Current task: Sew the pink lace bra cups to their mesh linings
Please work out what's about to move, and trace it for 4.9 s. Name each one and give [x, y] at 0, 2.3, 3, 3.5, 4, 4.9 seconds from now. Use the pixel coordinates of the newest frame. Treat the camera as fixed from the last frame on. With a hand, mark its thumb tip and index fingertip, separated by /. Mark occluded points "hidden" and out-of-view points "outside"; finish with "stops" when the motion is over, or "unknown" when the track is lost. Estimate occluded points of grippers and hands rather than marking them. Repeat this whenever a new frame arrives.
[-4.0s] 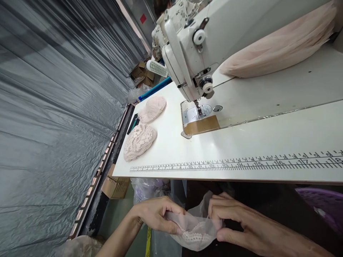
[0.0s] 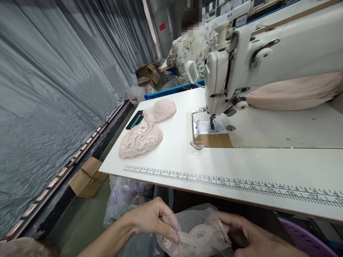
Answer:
pink lace cup with mesh lining: [197, 233] [205, 230] [202, 239] [197, 242] [176, 221] [195, 246]
left hand: [181, 247]/[180, 235] [196, 252]/[189, 254] [194, 255]/[187, 254] [197, 256]/[190, 254] [175, 198]/[171, 205] outside/[188, 247]
right hand: outside/[210, 237] [218, 215]/[212, 237] [211, 233]/[211, 245] [207, 214]/[201, 222] [182, 236]/[173, 225] [195, 237]/[204, 250]

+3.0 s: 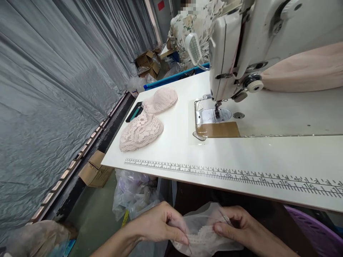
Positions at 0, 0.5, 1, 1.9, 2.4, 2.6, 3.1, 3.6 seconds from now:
pink lace cup with mesh lining: [203, 231] [199, 234] [177, 212] [196, 238] [200, 248] [203, 248] [205, 245] [207, 245]
left hand: [194, 247]/[188, 244] [197, 249]/[190, 245] [176, 190]/[172, 197] [190, 253]/[189, 238] [191, 252]/[193, 249] [192, 246]/[194, 250] [193, 250]/[192, 256] [197, 251]/[201, 251]
right hand: [212, 227]/[212, 237] [209, 207]/[202, 213] [183, 227]/[174, 216] [195, 230]/[205, 241] [204, 240]/[218, 252] [209, 251]/[221, 256] [206, 242]/[224, 245] [205, 238]/[223, 242]

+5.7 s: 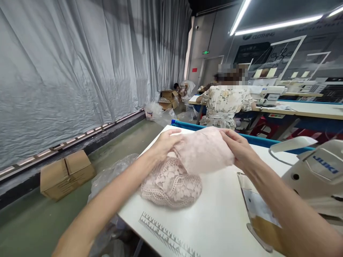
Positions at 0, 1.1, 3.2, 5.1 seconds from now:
pink lace cup piece: hidden [178, 173] [212, 208] [203, 196]
pink lace cup piece: hidden [180, 166] hidden outside
left hand: [185, 139]/[181, 133] [173, 165]/[177, 151] outside outside

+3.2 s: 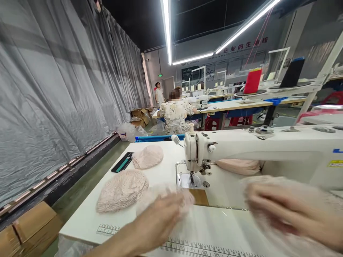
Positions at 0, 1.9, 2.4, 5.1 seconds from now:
pink lace cup piece: [281, 211] [235, 200] stops
sheer pink mesh lining: hidden [291, 197] [321, 250] hidden
left hand: [177, 217]/[176, 222] [263, 175]/[258, 169] [306, 216]/[287, 230] [234, 190]/[237, 175]
right hand: [241, 204]/[250, 213] [327, 186]/[304, 182] outside unknown

